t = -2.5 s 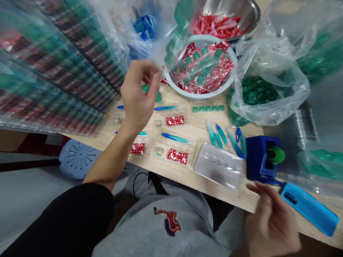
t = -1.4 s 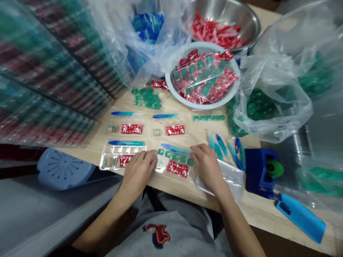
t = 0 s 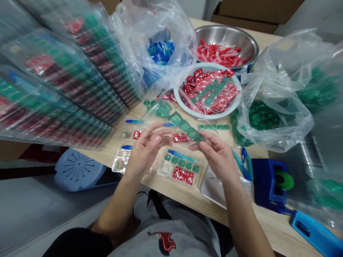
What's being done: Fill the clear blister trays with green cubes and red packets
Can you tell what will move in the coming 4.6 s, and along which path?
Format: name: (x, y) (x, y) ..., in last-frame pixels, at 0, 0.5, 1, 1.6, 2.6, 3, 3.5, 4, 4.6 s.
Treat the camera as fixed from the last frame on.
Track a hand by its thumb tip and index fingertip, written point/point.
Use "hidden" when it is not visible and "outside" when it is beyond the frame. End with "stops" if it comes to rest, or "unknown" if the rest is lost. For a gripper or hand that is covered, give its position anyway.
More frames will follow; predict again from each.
clear blister insert with green cubes: (175, 121) (175, 129) (189, 130) (178, 129) stops
clear blister insert with green cubes: (217, 91) (217, 91) (217, 91) (217, 86) (165, 117) (139, 123) (139, 125) (143, 127) (137, 126)
left hand: (163, 137)/(162, 126) (162, 139)/(160, 128) (188, 121)/(192, 116) (207, 111)/(212, 112) (145, 140)/(147, 130) (107, 132)/(111, 127) (117, 134)/(119, 129) (140, 119)/(144, 115) (196, 104)/(199, 98)
right hand: (198, 142)/(195, 132) (193, 128)/(190, 126) (195, 134)/(190, 130) (212, 134)/(205, 130) (178, 138)/(181, 130) (154, 124)/(160, 116) (154, 125)/(151, 120) (158, 131)/(156, 130) (191, 134)/(189, 128)

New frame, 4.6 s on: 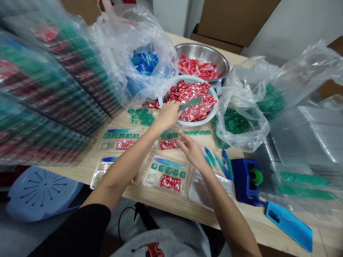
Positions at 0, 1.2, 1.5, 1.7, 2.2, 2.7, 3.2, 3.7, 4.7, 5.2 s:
clear blister insert with green cubes: (190, 104) (202, 165) (202, 181) (200, 189) (202, 180) (155, 141) (118, 153) (97, 160) (133, 182) (134, 188)
left hand: (179, 111)/(182, 106) (166, 163)/(179, 150) (170, 177)/(179, 170) (167, 175)/(178, 172) (171, 174)/(166, 146) (120, 149)/(138, 143) (89, 157)/(90, 153) (56, 184)/(45, 162) (91, 214)/(86, 181) unknown
right hand: (176, 140)/(174, 135) (171, 170)/(176, 131) (174, 182)/(182, 142) (177, 189)/(186, 150) (177, 171)/(181, 150) (168, 153)/(176, 149) (145, 149)/(144, 142) (139, 150)/(135, 140) (173, 151)/(168, 137) (169, 157)/(160, 144)

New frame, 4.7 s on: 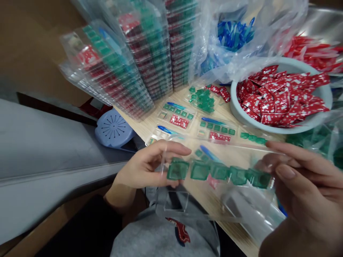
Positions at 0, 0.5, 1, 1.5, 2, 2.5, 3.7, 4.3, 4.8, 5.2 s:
clear blister insert with green cubes: (219, 174) (210, 178) (208, 173) (218, 168) (223, 168) (210, 158) (161, 137) (176, 113) (218, 126) (201, 129)
blister tray with blue pen and red packet: (161, 136) (161, 136) (161, 136) (161, 136) (161, 136) (161, 136) (160, 144) (174, 120) (217, 134) (199, 136)
right hand: (271, 161)/(273, 142) (262, 167)/(271, 148) (253, 163)/(257, 148) (254, 161)/(252, 150) (251, 166)/(254, 158) (243, 165)/(249, 153) (183, 137)/(182, 130) (188, 126)/(192, 110) (234, 136)/(243, 117) (217, 141)/(228, 125)

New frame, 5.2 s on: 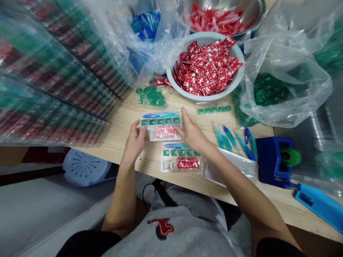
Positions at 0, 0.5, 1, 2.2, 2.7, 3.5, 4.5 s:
clear blister insert with green cubes: (160, 122) (173, 137) (175, 147) (131, 119) (129, 123) (128, 115) (130, 111)
blister tray with blue pen and red packet: (162, 129) (175, 147) (177, 155) (128, 126) (124, 133) (121, 126) (126, 119)
left hand: (146, 125)/(142, 119) (150, 148)/(143, 130) (159, 157)/(152, 145) (110, 123)/(113, 120) (111, 135)/(118, 132) (101, 119)/(110, 117) (117, 120)/(121, 119)
right hand: (176, 127)/(182, 108) (194, 146)/(196, 131) (190, 151)/(190, 137) (134, 129)/(144, 124) (140, 129)/(145, 126) (130, 129)/(143, 127) unknown

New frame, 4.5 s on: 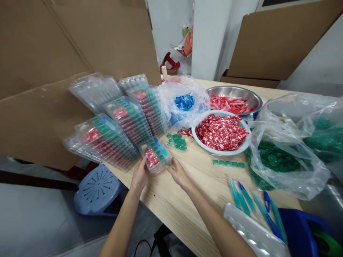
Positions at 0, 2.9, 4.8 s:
clear blister insert with green cubes: (157, 151) hidden (191, 184)
blister tray with blue pen and red packet: (153, 156) hidden (182, 186)

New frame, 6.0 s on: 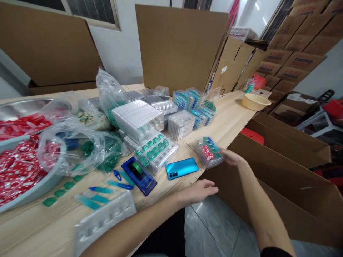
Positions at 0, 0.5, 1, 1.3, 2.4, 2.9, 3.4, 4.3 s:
clear blister insert with green cubes: (212, 148) (204, 142) stops
blister tray with blue pen and red packet: (208, 152) (201, 145) stops
left hand: (221, 190)/(216, 184) (194, 186)/(198, 192) (204, 221)/(208, 211) (183, 246)/(186, 230) (86, 203)/(135, 195) outside/(80, 236) (73, 245)/(78, 225) (82, 227)/(82, 211)
right hand: (214, 147)/(211, 149) (217, 145)/(222, 139) (216, 191)/(219, 186) (214, 186)/(216, 182) unknown

